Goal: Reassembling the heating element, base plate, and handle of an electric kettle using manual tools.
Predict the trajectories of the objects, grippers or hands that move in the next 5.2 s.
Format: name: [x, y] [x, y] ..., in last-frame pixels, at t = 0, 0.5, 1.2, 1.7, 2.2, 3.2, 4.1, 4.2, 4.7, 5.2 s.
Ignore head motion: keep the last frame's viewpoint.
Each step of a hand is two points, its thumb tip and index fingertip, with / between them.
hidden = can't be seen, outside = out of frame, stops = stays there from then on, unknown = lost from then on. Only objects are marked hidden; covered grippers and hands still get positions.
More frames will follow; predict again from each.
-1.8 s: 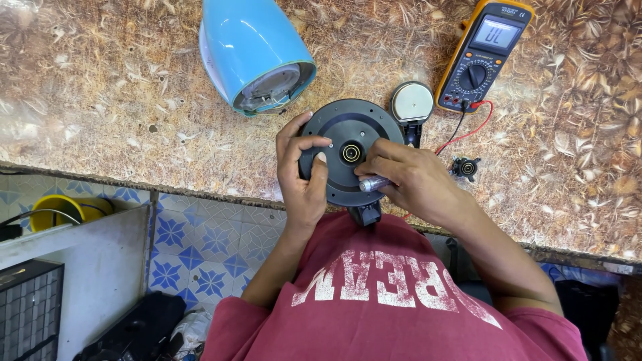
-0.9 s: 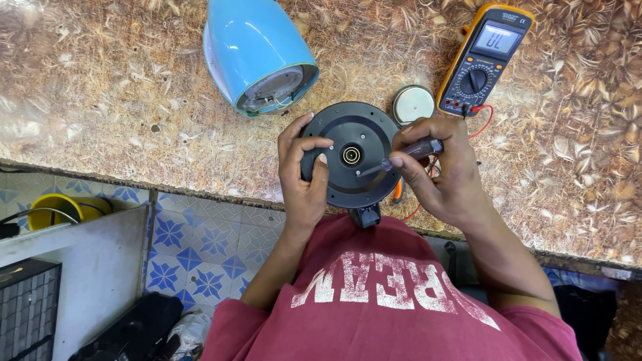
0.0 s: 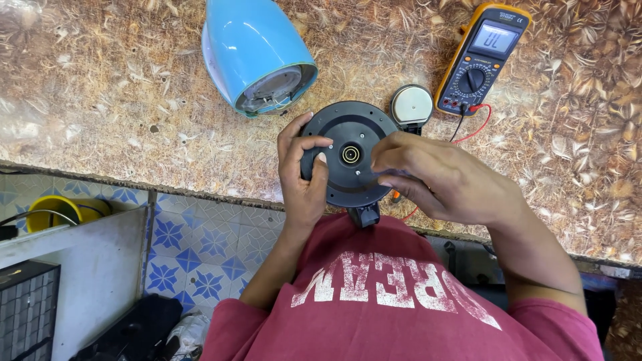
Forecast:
steel kettle with black base: [350, 154] [348, 156] [348, 156] [346, 156] [350, 157] [352, 155] [355, 157] [354, 156] [354, 159] [358, 168]
clear-handled screwdriver: [381, 170] [392, 153] [363, 181] [362, 183] [365, 181] [377, 176] [377, 175] [377, 175] [377, 174] [403, 185]
left hand: [319, 158]/[328, 146] [317, 158]/[327, 145] [317, 159]/[329, 145] [315, 160]/[326, 146] [319, 161]/[331, 147] [320, 160]/[333, 145] [322, 159]/[335, 148] [321, 159]/[335, 148] [321, 160]/[334, 151] [299, 221]/[318, 222]
right hand: [382, 176]/[372, 169] [376, 163]/[389, 139] [380, 206]/[358, 187] [386, 200]/[346, 195] [406, 188]/[342, 186] [410, 188]/[356, 172] [407, 172]/[397, 188] [388, 177]/[389, 180] [376, 181]/[396, 182] [412, 191]/[413, 186]

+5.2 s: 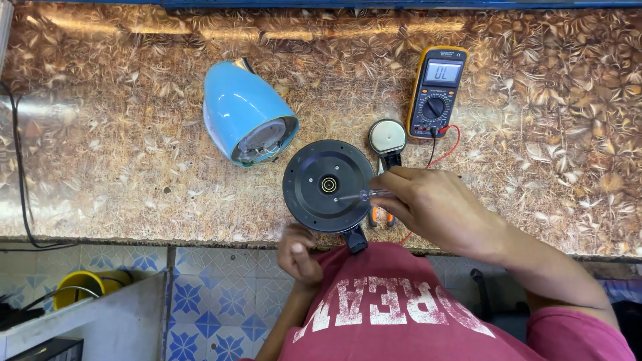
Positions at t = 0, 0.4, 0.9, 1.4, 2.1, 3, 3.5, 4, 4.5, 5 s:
steel kettle with black base: [329, 187] [332, 183] [353, 165] [304, 187] [334, 194] [343, 189] [342, 189] [341, 190] [343, 188] [346, 179]
clear-handled screwdriver: [367, 195] [383, 189] [495, 162] [474, 162] [476, 169] stops
black kettle handle with lid: [390, 156] [390, 156] [390, 156] [390, 156] [394, 164] [353, 202] [350, 197] [352, 198] [353, 189] [358, 137]
left hand: [294, 249]/[313, 249] [370, 252]/[363, 252] [345, 203]/[325, 181] [366, 219]/[374, 202] [431, 245]/[429, 241] [312, 215]/[320, 170] [309, 186]/[317, 174] [312, 186]/[323, 168] [311, 179]/[320, 156] [312, 148]/[308, 122]
right hand: [377, 198]/[380, 195] [397, 188]/[390, 181] [510, 180]/[509, 168] [467, 176]/[471, 163] [415, 183]/[413, 171] [383, 242]/[397, 213] [391, 246]/[376, 200] [394, 239]/[381, 203] [382, 226]/[384, 198] [386, 162]/[380, 131]

